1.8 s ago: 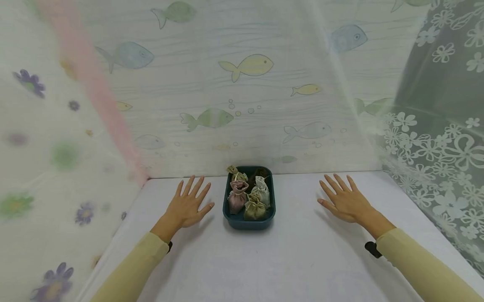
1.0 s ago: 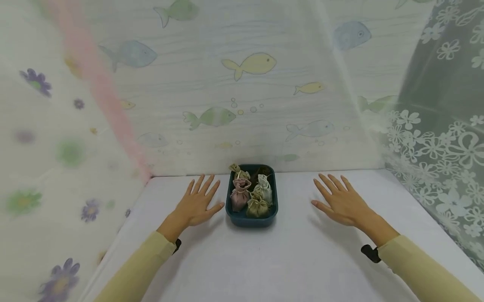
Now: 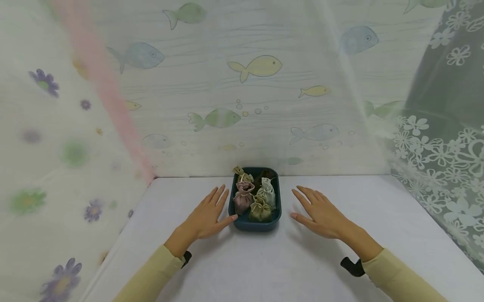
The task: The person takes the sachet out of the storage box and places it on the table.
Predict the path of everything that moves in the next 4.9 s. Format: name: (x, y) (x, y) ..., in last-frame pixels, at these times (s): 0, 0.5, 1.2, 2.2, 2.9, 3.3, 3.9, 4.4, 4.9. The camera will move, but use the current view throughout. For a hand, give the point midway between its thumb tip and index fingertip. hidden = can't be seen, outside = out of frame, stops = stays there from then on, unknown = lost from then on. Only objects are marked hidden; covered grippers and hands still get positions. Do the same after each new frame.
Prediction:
olive green drawstring sachet: (260, 210) (260, 210) (260, 210) (258, 209) (262, 208) (268, 200) (284, 192) (307, 180) (322, 172)
right hand: (290, 201) (279, 203) (267, 204) (260, 209) (266, 208) (272, 198) (287, 189) (309, 176) (323, 168)

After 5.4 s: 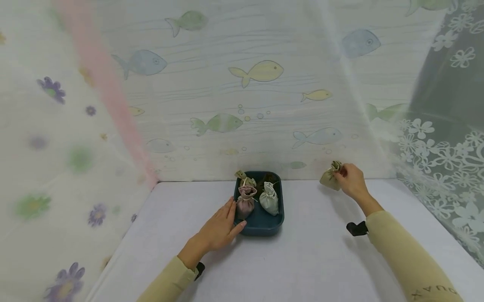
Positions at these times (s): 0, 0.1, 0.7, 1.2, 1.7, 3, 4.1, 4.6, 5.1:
right hand: (334, 174) (335, 174) (335, 180) (338, 185) (330, 193) (276, 199) (266, 195) stops

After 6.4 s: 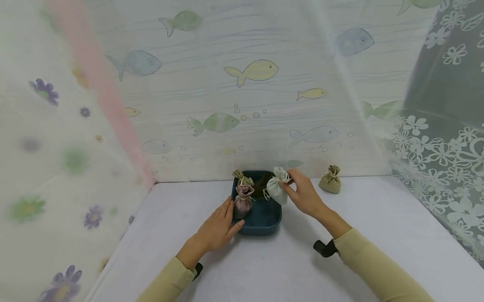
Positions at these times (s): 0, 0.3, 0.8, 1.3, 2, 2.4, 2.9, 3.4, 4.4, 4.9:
pale blue-white drawstring sachet: (278, 187) (290, 184) (302, 182) stops
right hand: (278, 181) (289, 178) (304, 175) (304, 177) (304, 178) (307, 181) (309, 187) (303, 192) (278, 196) (263, 196)

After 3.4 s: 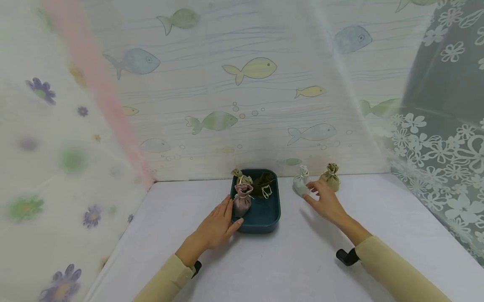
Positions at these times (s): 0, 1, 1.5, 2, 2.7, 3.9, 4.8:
pink drawstring sachet: (242, 201) (242, 201) (242, 201) (242, 201) (240, 202) (249, 195) (290, 197)
right hand: (302, 191) (277, 194) (262, 195) (250, 196) (241, 196) (252, 189) (292, 191)

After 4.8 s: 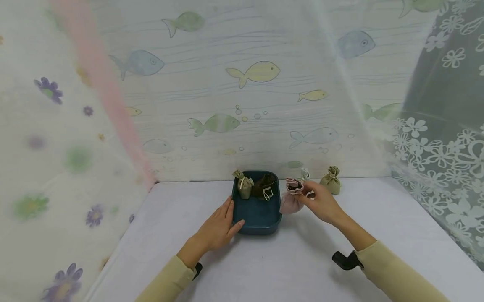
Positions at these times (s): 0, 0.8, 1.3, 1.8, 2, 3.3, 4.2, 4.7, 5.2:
pink drawstring sachet: (292, 199) (330, 193) (335, 196) (335, 196) (342, 193) stops
right hand: (294, 193) (332, 187) (337, 192) (340, 194) (340, 199) (280, 197) (268, 184) (267, 184) (264, 185)

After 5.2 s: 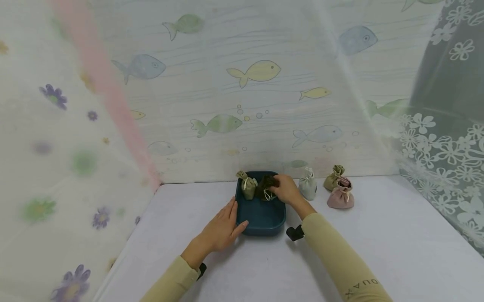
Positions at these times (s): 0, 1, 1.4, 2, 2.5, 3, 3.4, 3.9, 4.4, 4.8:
dark brown drawstring sachet: (267, 188) (271, 180) (281, 181) (306, 194) (313, 201) (314, 202) (316, 204) stops
right hand: (267, 185) (272, 178) (284, 180) (310, 191) (317, 198) (317, 199) (324, 202) (329, 200) (309, 197) (278, 191)

